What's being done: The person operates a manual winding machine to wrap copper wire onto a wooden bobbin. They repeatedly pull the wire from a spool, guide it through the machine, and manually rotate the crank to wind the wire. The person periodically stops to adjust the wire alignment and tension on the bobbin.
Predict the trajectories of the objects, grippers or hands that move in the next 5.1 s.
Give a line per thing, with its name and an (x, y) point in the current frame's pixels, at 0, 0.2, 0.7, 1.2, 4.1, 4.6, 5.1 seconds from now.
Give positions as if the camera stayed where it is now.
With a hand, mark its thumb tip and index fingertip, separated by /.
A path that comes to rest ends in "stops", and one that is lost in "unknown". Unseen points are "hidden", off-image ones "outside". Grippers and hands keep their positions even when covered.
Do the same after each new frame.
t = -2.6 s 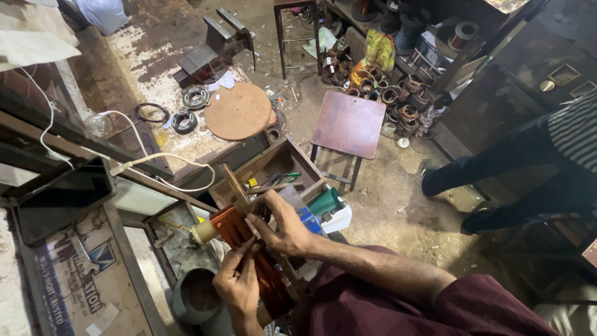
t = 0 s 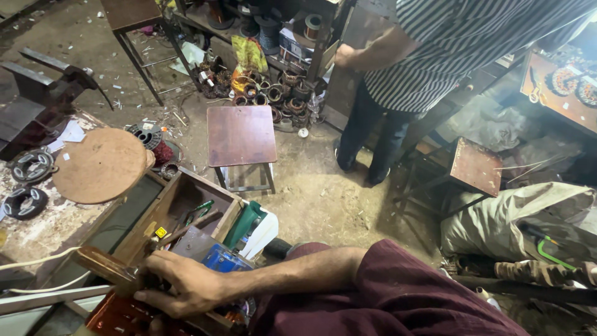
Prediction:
wooden winding frame with copper coil: (157, 313) (156, 314) (156, 317) (156, 318) (147, 306) (144, 311) (147, 316)

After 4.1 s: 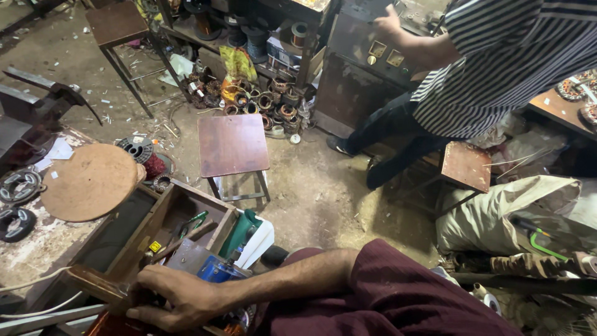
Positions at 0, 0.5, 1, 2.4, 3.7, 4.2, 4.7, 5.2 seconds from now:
wooden winding frame with copper coil: (140, 324) (137, 329) (140, 334) outside (140, 334) outside outside outside
right hand: (135, 320)/(139, 304) (132, 321)/(137, 304) (136, 314)/(137, 289) outside/(127, 280) (160, 329)/(152, 267) unknown

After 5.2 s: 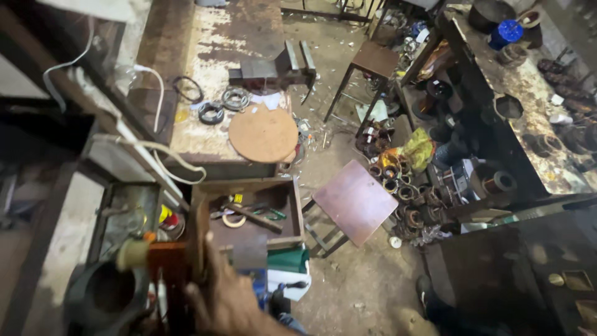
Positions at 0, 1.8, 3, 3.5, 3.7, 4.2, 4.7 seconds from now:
wooden winding frame with copper coil: (185, 285) (188, 290) (185, 300) stops
left hand: (194, 277)/(187, 272) outside outside outside outside outside outside
right hand: (194, 290)/(219, 239) (332, 236)/(330, 227) (191, 293)/(204, 262) stops

